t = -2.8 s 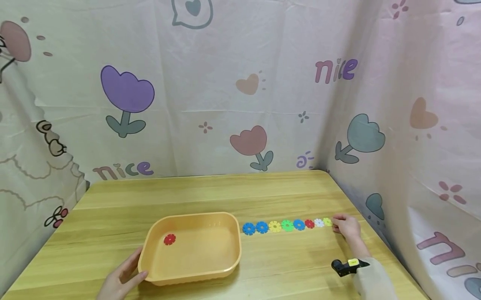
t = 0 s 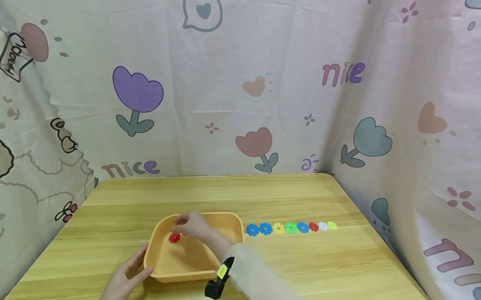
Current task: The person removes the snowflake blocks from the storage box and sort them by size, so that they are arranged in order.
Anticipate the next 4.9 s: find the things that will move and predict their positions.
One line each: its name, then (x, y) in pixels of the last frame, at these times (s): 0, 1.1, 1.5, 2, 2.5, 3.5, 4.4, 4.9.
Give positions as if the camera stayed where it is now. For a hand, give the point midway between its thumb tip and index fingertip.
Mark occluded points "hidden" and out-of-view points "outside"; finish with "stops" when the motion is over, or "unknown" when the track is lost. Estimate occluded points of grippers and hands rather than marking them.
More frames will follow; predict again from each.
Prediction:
red snowflake block: (174, 238) (175, 244) (176, 243) (185, 238) (201, 225) (265, 217) (325, 218) (344, 220)
right hand: (165, 230) (167, 248) (169, 251) (179, 240) (193, 229) (259, 219) (321, 216) (342, 221)

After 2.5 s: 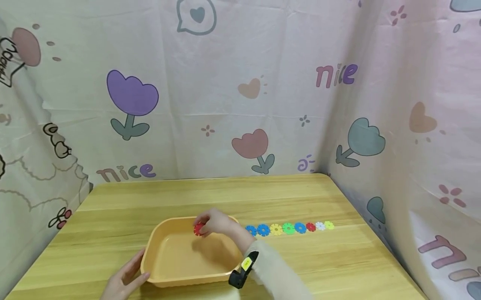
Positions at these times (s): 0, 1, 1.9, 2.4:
red snowflake block: (198, 228) (263, 218) (322, 218) (341, 220)
right hand: (190, 232) (256, 220) (317, 217) (338, 220)

